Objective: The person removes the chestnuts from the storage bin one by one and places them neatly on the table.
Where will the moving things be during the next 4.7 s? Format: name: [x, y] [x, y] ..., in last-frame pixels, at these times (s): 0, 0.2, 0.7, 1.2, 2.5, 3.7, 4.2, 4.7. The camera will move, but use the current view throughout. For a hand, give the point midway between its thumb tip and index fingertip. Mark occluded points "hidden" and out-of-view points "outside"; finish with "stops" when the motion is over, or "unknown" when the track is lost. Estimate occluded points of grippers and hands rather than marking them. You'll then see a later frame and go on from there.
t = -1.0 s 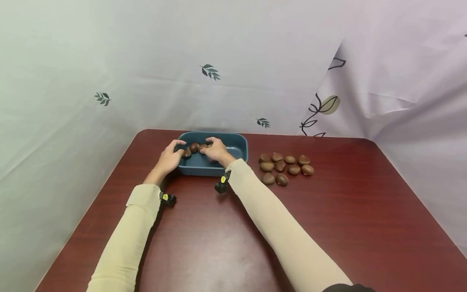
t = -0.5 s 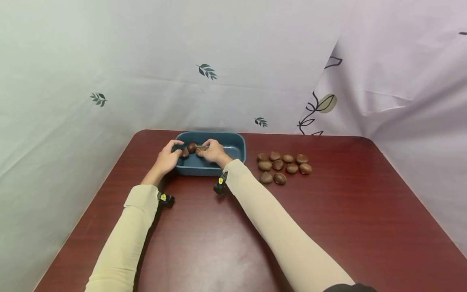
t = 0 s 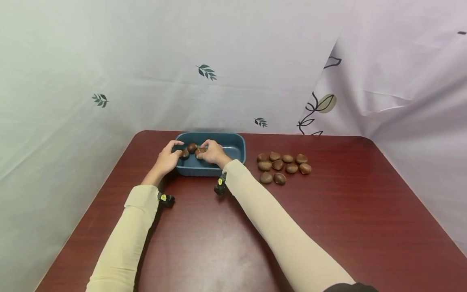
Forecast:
brown chestnut: [200, 153] [200, 154] [197, 156] [199, 153] [225, 153] [272, 163] [290, 171] [293, 179]
right hand: [194, 153] [193, 154] [188, 157] [190, 154] [217, 154] [268, 164] [286, 174] [290, 181]

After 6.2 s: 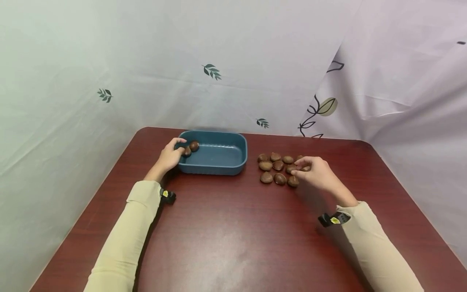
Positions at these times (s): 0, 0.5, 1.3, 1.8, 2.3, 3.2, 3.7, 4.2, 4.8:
right hand: [292, 169] [262, 157] [209, 152] [198, 151] [193, 151] [182, 151] [178, 158] [177, 163] [184, 152]

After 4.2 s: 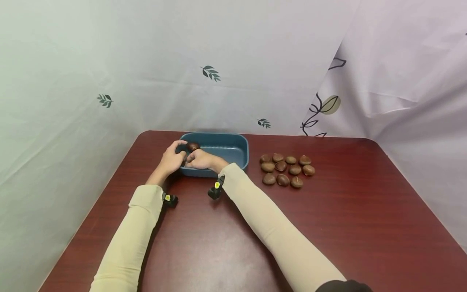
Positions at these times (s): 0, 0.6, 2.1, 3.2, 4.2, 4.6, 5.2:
brown chestnut: [190, 160] [192, 156] [255, 157] [309, 178] [309, 182] stops
right hand: [178, 166] [185, 155] [251, 158] [307, 178] [308, 181] [309, 180] [312, 168]

